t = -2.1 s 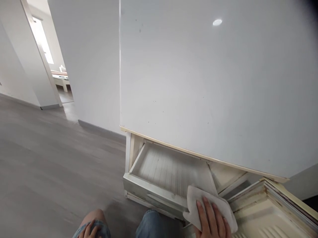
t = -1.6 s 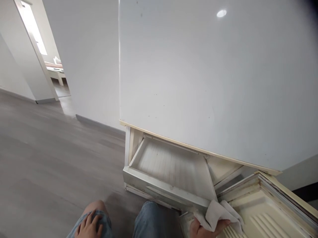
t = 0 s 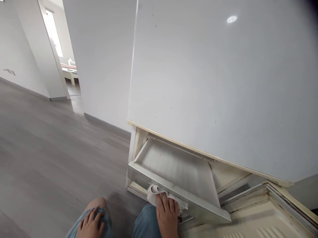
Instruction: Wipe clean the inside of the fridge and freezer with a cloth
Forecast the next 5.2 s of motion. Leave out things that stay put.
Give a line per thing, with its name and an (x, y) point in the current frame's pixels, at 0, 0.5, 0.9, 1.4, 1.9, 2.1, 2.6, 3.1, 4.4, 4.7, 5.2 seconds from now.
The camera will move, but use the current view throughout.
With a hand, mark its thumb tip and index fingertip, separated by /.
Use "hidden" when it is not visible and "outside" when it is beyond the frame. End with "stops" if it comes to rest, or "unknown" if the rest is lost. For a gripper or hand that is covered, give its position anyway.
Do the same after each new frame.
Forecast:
white cleaning cloth: (164, 196) (171, 194) (171, 177) (173, 172) (174, 169) (174, 164) (172, 162) (165, 156) (193, 194) (190, 206) (196, 226)
clear-front freezer drawer: (176, 177) (177, 175) (177, 168) (178, 166) (178, 165) (178, 162) stops
left hand: (101, 222)/(102, 214) (100, 223)/(102, 215) (100, 222)/(101, 215) (100, 222)/(101, 215) (100, 222)/(102, 215) (101, 222)/(102, 215) (101, 222)/(102, 215) (101, 223)/(102, 216) (107, 218)/(108, 211) (145, 190)/(147, 186) (161, 168)/(163, 169)
right hand: (161, 203)/(156, 195) (165, 199)/(161, 188) (166, 184)/(164, 174) (168, 178)/(165, 168) (167, 175)/(165, 165) (168, 170)/(166, 160) (165, 166)/(164, 158) (159, 163)/(155, 154) (192, 194)/(191, 189) (206, 206)/(197, 202) (214, 228)/(203, 223)

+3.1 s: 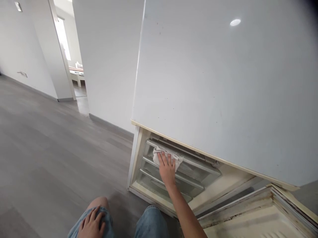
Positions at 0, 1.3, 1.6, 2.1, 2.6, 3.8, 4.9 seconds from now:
white cleaning cloth: (167, 157) (195, 197) (192, 208) (198, 228) hidden (195, 189) hidden
clear-front freezer drawer: (170, 178) (170, 178) (170, 178) (169, 178) (167, 181) (161, 194) (161, 194)
left hand: (103, 222)/(104, 215) (109, 217)/(110, 210) (147, 190)/(149, 186) (163, 169)/(165, 170) (163, 180)/(160, 184) (127, 221)/(128, 216) unknown
right hand: (161, 164)/(157, 155) (194, 196)/(193, 192) (209, 209)/(199, 205) (217, 231)/(206, 226) unknown

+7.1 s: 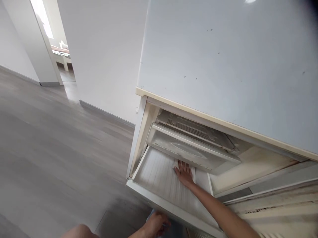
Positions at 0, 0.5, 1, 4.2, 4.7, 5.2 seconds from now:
white cleaning cloth: (186, 169) (164, 173) hidden (216, 224) (203, 224) (199, 198)
clear-front freezer drawer: (173, 186) (173, 186) (173, 186) (173, 186) (174, 181) (177, 173)
left hand: (168, 219)/(168, 216) (169, 219)/(168, 215) (169, 216)/(167, 215) (168, 217)/(169, 217) (168, 210)/(168, 206) (164, 225)/(167, 215)
right hand: (175, 167)/(179, 162) (161, 180)/(157, 169) unknown

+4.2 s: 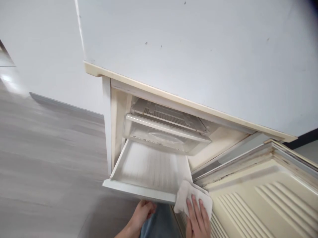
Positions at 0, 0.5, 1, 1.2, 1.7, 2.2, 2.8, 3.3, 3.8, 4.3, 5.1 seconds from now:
white cleaning cloth: (193, 199) (182, 202) (179, 180) (166, 177) (158, 158) (163, 160) (172, 168) (129, 158) (150, 165) (167, 169) (169, 178)
clear-front freezer drawer: (152, 172) (155, 171) (157, 163) (156, 162) (157, 154) stops
left hand: (152, 204)/(153, 204) (152, 198)/(152, 195) (148, 213)/(152, 202) (144, 216)/(148, 210) (143, 214)/(145, 205) (142, 215)/(144, 205) (143, 217)/(145, 208) (145, 218)/(146, 207) (143, 213)/(143, 205) (144, 213)/(143, 205) (146, 214)/(146, 205)
right hand: (188, 216)/(187, 203) (175, 210)/(179, 203) (169, 188)/(173, 181) (161, 184)/(157, 176) (152, 162)/(150, 157) (164, 167)/(156, 160) (161, 171)/(166, 164) (128, 164)/(121, 158) (154, 172)/(145, 166) (167, 177)/(162, 170) (176, 180)/(174, 178)

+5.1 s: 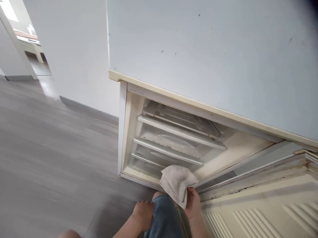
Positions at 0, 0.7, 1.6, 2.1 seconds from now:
white cleaning cloth: (177, 183) (179, 199) (180, 205) (181, 207)
left hand: (152, 217)/(153, 208) (152, 184)/(154, 177) (150, 166)/(149, 165) (151, 166)/(150, 164)
right hand: (185, 186)/(183, 184) (188, 197)/(184, 195) (191, 203)/(184, 200) (191, 203)/(185, 200)

